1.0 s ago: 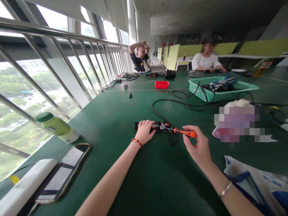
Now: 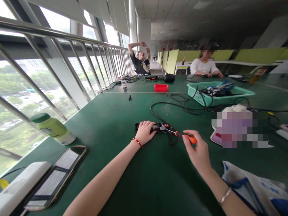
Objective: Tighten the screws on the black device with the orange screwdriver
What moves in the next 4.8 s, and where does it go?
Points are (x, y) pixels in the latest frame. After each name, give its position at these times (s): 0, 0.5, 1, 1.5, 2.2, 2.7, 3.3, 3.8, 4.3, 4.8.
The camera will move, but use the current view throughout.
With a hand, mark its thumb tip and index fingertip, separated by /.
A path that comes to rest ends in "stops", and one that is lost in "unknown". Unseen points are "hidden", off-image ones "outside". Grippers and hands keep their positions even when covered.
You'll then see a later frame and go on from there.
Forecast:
left hand: (155, 131)/(155, 125) (156, 131)/(155, 125) (156, 130)/(156, 125) (156, 131)/(156, 125) (156, 133)/(156, 127) (156, 134)/(156, 129) (153, 137)/(154, 130) stops
right hand: (184, 137)/(184, 134) (184, 137)/(185, 132) (186, 135)/(185, 132) (186, 136)/(186, 130) (188, 136)/(188, 131) (188, 136)/(189, 132) stops

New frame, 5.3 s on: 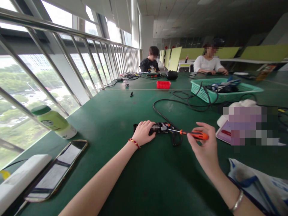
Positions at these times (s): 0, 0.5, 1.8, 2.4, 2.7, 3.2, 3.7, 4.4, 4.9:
orange screwdriver: (189, 134) (189, 137) (188, 138) (187, 138) (188, 137) (187, 138) (187, 137) (185, 134) (184, 140)
right hand: (188, 134)/(196, 125) (187, 134)/(193, 127) (187, 134)/(188, 130) (186, 136)/(188, 128) (188, 134)/(193, 125) (185, 136)/(187, 131) (187, 135)/(187, 132) (185, 137)/(189, 130) (183, 137)/(186, 133)

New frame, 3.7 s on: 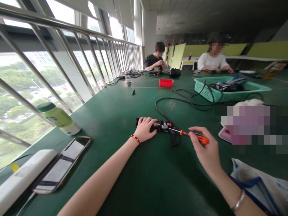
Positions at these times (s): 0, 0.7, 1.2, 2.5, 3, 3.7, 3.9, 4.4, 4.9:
right hand: (190, 134)/(190, 131) (188, 136)/(192, 129) (186, 136)/(189, 132) (197, 134)/(196, 136) (194, 134)/(193, 137) (193, 136)/(196, 131) (193, 136)/(193, 135) (193, 135)/(195, 130) (191, 136)/(193, 130)

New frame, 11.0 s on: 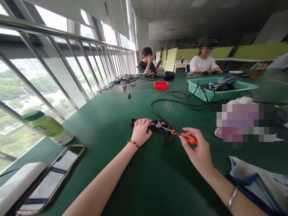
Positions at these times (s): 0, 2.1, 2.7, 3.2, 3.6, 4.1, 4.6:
orange screwdriver: (180, 135) (179, 122) (179, 123) (182, 124) (181, 128) (180, 129) (181, 123)
white and blue bag: (261, 185) hidden outside outside outside outside outside
right hand: (181, 137)/(183, 130) (180, 122)/(179, 124) (179, 125)/(179, 126) (182, 125)/(179, 125) (183, 130)/(181, 126) (182, 129)/(181, 126) (181, 121)/(182, 123)

